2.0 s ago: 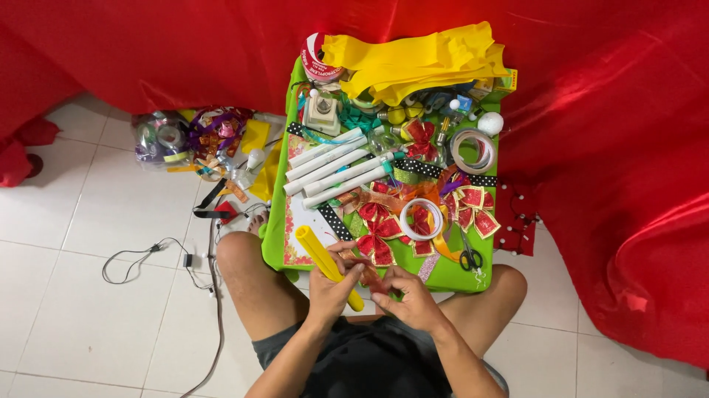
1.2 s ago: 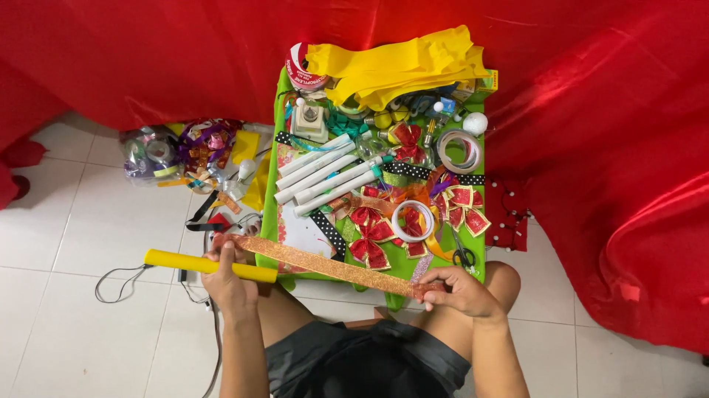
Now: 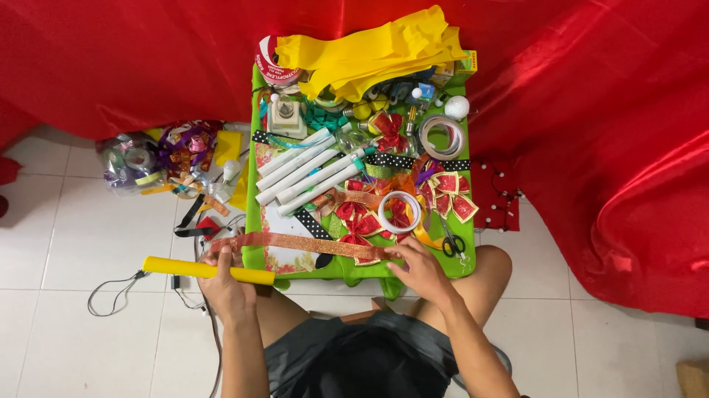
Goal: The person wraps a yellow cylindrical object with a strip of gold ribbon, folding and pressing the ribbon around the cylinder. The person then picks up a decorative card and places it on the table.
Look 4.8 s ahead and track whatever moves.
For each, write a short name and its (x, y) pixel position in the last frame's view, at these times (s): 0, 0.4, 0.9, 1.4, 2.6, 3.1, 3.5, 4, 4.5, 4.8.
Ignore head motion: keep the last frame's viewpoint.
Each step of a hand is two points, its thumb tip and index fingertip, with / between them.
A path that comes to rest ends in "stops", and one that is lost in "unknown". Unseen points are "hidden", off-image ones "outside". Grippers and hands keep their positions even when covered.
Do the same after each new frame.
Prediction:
yellow cylinder: (208, 271) (226, 266) (334, 279) (343, 300) (330, 276) (334, 273) (328, 273) (320, 273) (271, 269) (267, 270)
long gold glitter ribbon: (310, 244) (306, 248) (309, 264) (301, 284) (291, 265) (291, 264) (322, 273) (327, 272) (302, 259) (297, 259)
short gold ribbon piece: hidden hidden hidden hidden hidden hidden hidden hidden (442, 227) (458, 185)
left hand: (225, 249)/(214, 265) (255, 243)/(240, 261) (359, 280)/(355, 270) (368, 292)/(354, 295) (361, 279)/(339, 290) (361, 276)/(341, 290) (356, 271)/(341, 279) (346, 262)/(332, 271) (289, 255)/(281, 266) (287, 259)/(279, 266)
right hand: (390, 266)/(385, 251) (384, 258)/(379, 250) (384, 271)/(382, 277) (374, 283)/(374, 285) (369, 282)/(371, 286) (367, 284)/(368, 283) (367, 279)/(367, 283) (374, 268)/(371, 273) (443, 220)/(441, 216) (461, 184)/(458, 182)

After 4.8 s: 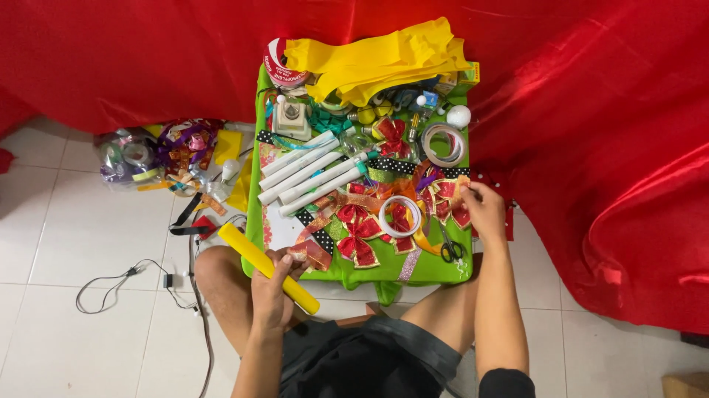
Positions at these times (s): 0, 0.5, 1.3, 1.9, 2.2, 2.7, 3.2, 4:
yellow cylinder: (269, 269) (310, 270) (245, 261) (254, 256) (252, 247) (259, 248) (251, 254) (237, 268)
long gold glitter ribbon: (311, 253) (340, 242) (300, 251) (299, 257) (323, 253) stops
floral-bordered card: (284, 218) (284, 218) (284, 218) (284, 218) (284, 218) (284, 218) (284, 218) (283, 241)
left hand: (290, 258)/(282, 265) (338, 272)/(325, 277) (267, 254)/(252, 263) (277, 250)/(262, 254) (278, 240)/(263, 245) (283, 248)/(270, 237) (276, 256)/(263, 254) (265, 266)/(250, 269)
right hand: (462, 191)/(459, 188) (365, 274)/(360, 236) (376, 236)/(376, 222) (346, 268)/(339, 260) (339, 274)/(335, 263) (338, 275)/(334, 261) (291, 230)/(282, 223) (290, 216)/(284, 210)

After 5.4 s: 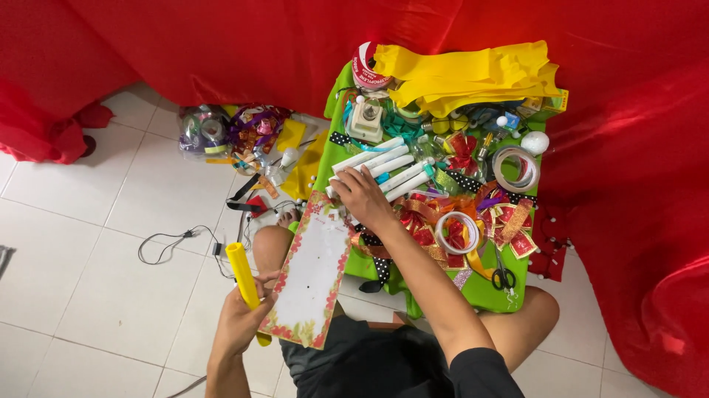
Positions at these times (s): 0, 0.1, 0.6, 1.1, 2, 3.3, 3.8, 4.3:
yellow cylinder: (248, 290) (237, 292) (235, 292) (207, 296) (222, 290) (226, 285) (229, 282) (229, 278)
floral-bordered card: (311, 271) (304, 273) (295, 271) (279, 277) (290, 272) (294, 265) (293, 260) (298, 256)
left hand: (275, 294)/(260, 299) (264, 298)/(250, 303) (260, 293)/(246, 295) (238, 304)/(221, 307) (251, 298)/(234, 298) (255, 292)/(239, 292) (256, 288)/(242, 288) (259, 285)/(244, 286)
right hand: (347, 193)/(333, 182) (346, 194)/(333, 181) (335, 202)/(334, 185) (361, 211)/(357, 207) (347, 224)/(348, 218) (360, 214)/(363, 222) (340, 226)/(332, 209) (344, 223)/(353, 206)

